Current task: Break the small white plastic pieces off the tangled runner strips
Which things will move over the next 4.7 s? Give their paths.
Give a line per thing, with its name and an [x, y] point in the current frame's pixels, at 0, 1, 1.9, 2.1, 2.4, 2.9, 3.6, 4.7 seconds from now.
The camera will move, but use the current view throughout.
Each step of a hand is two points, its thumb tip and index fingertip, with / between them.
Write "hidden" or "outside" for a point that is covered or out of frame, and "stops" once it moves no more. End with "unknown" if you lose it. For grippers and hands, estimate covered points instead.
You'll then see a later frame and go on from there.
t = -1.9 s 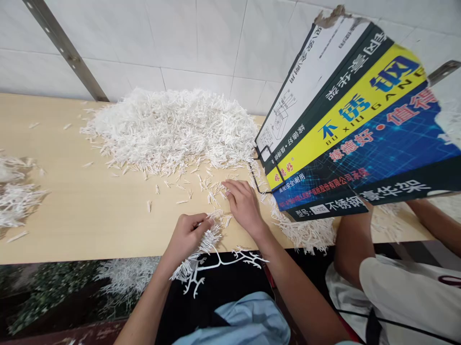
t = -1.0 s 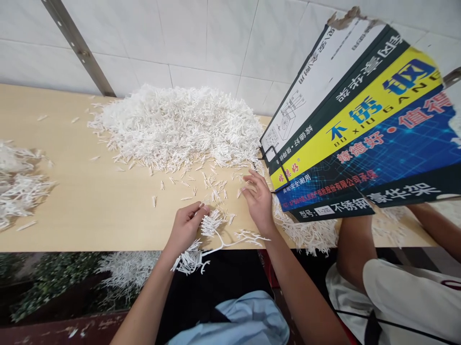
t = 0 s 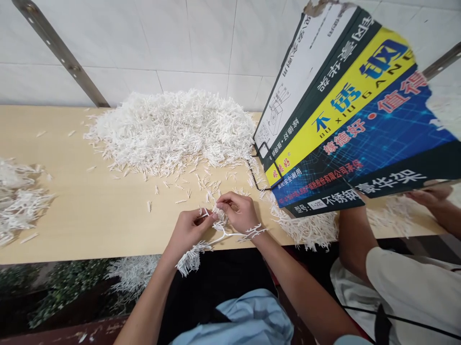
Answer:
white plastic branched runner strip: [218, 234] [211, 240] [213, 234] [213, 234] [208, 240] [216, 234] [213, 227] [213, 229]
left hand: [217, 215]/[210, 225] [209, 221]/[208, 233] [208, 215]/[208, 225] [209, 215]/[208, 227] [207, 218]/[208, 229] [209, 218]/[208, 231] [206, 208]/[207, 212] [207, 208]/[209, 216]
right hand: [216, 202]/[217, 205] [237, 185]/[233, 191] [223, 194]/[220, 183] [213, 207]/[211, 206] [240, 183]/[235, 188] [225, 194]/[224, 199] [211, 207]/[222, 220] [219, 197]/[215, 184]

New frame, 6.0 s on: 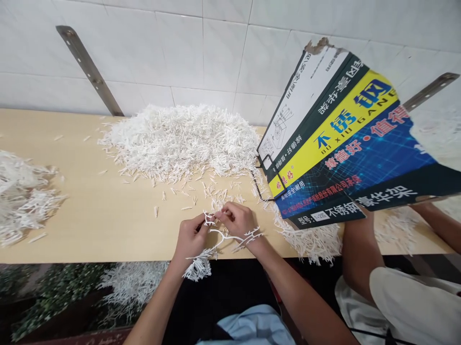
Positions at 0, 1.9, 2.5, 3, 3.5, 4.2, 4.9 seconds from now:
white plastic branched runner strip: [218, 238] [210, 234] [226, 240] [250, 259] [239, 284] [219, 266] [210, 250]
right hand: [219, 210]/[223, 216] [242, 235]/[210, 235] [241, 239]/[237, 250] [287, 233]/[285, 254] unknown

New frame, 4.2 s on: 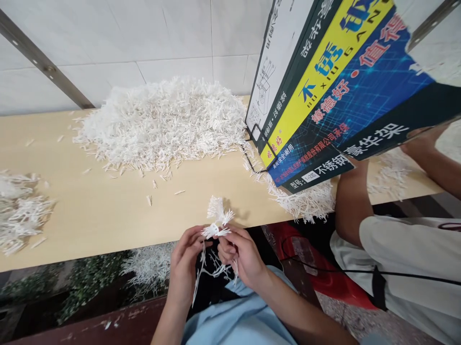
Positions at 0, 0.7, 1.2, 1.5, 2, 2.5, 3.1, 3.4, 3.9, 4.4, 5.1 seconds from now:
white plastic branched runner strip: [215, 240] [205, 227] [211, 223] [214, 222] [213, 220] [215, 220] [216, 222] [219, 221] [219, 223] [217, 225] [216, 225]
left hand: [197, 237]/[201, 227] [208, 204]/[207, 209] [199, 191]/[206, 200] [210, 198]/[212, 198] [212, 198]/[213, 200] [210, 197]/[215, 200] [211, 197]/[213, 205] [211, 197]/[215, 206] [213, 194]/[215, 202] [216, 197]/[210, 212] [211, 197]/[208, 213]
right hand: [221, 231]/[220, 238] [219, 229]/[214, 217] [205, 200]/[202, 192] [211, 191]/[209, 201] [212, 190]/[211, 199] [215, 183]/[215, 197] [207, 193]/[213, 203] [216, 181]/[221, 198] [209, 190]/[210, 195] [224, 173]/[219, 173] [224, 171]/[220, 175]

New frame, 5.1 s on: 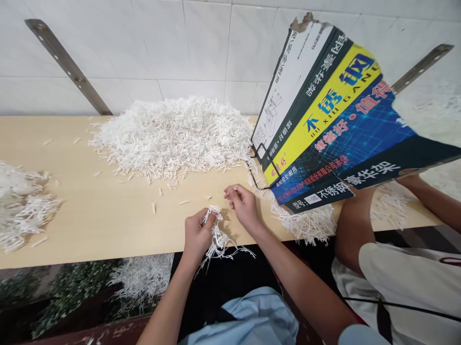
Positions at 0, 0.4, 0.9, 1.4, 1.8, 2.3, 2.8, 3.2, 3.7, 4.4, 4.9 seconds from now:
left hand: [216, 210]/[211, 225] [215, 207]/[217, 216] [209, 205]/[212, 215] [211, 207]/[212, 218] [218, 207]/[217, 218] [218, 211]/[214, 225] [219, 208]/[219, 206] [212, 206]/[212, 205] [221, 211]/[220, 211] [218, 209]/[217, 211] [217, 208]/[216, 212]
right hand: [230, 186]/[226, 188] [219, 200]/[219, 206] [217, 202]/[211, 198] [233, 186]/[228, 195] [215, 205]/[214, 206] [224, 198]/[217, 187] [220, 201]/[218, 200] [213, 208]/[211, 200] [221, 201]/[224, 207] [222, 203]/[218, 190] [217, 206]/[218, 212]

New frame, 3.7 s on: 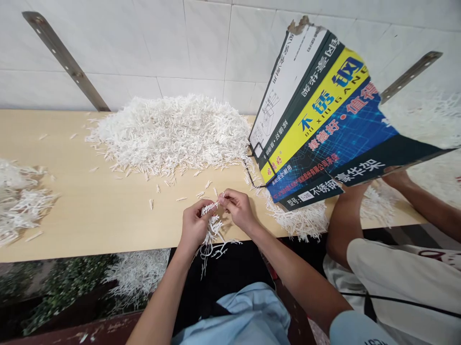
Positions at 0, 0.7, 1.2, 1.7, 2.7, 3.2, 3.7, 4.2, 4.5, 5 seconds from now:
left hand: [218, 207]/[217, 207] [215, 206]/[215, 208] [214, 205]/[214, 209] [217, 210]/[214, 216] [218, 211]/[215, 220] [213, 207]/[212, 214] [217, 206]/[217, 203] [211, 207]/[211, 212] [218, 206]/[216, 201] [216, 208]/[217, 216]
right hand: [219, 198]/[221, 204] [219, 199]/[216, 187] [214, 203]/[216, 209] [234, 185]/[233, 193] [214, 204]/[229, 215] [230, 188]/[231, 199] [218, 198]/[221, 212] [227, 193]/[227, 207] [220, 198]/[222, 212] [226, 195]/[228, 209]

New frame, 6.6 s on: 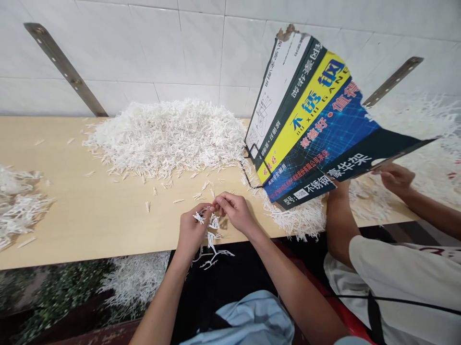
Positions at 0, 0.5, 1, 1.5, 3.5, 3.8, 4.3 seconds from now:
white plastic branched runner strip: [212, 233] [200, 232] [209, 232] [210, 235] [207, 241] [209, 235] [212, 227]
left hand: [213, 206]/[216, 207] [194, 204]/[200, 207] [213, 206]/[215, 201] [212, 206]/[213, 211] [213, 212]/[214, 211] [214, 212]/[218, 208] [214, 203]/[215, 208]
right hand: [217, 197]/[215, 205] [224, 209]/[214, 206] [216, 204]/[217, 201] [217, 206]/[213, 203] [190, 219]/[182, 210] [209, 210]/[207, 212] [217, 201]/[215, 202]

